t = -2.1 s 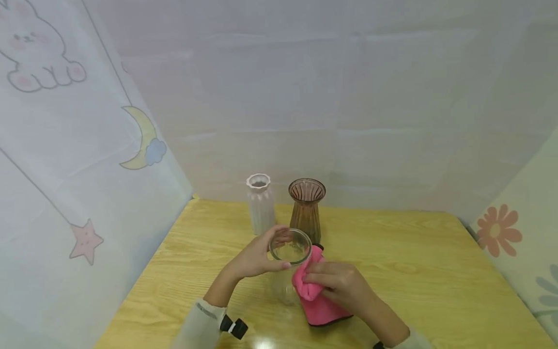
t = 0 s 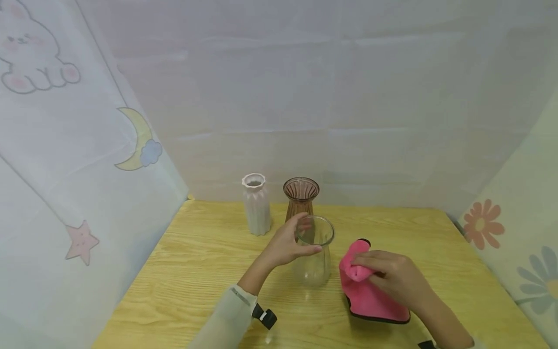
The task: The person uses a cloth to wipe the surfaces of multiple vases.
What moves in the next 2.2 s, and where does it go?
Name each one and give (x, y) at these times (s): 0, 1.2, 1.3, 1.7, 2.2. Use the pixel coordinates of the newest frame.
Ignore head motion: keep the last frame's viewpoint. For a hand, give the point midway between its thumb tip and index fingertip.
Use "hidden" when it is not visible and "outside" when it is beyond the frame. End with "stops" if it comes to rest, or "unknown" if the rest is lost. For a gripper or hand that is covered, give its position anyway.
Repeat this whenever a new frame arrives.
clear glass vase: (313, 251) (339, 234) (342, 232) (349, 228) (350, 224)
pink cloth with black trim: (367, 289) (401, 292) (401, 293) (396, 293) (388, 290)
left hand: (320, 230) (351, 211) (353, 210) (360, 204) (361, 201)
right hand: (364, 269) (394, 269) (392, 271) (379, 271) (372, 274)

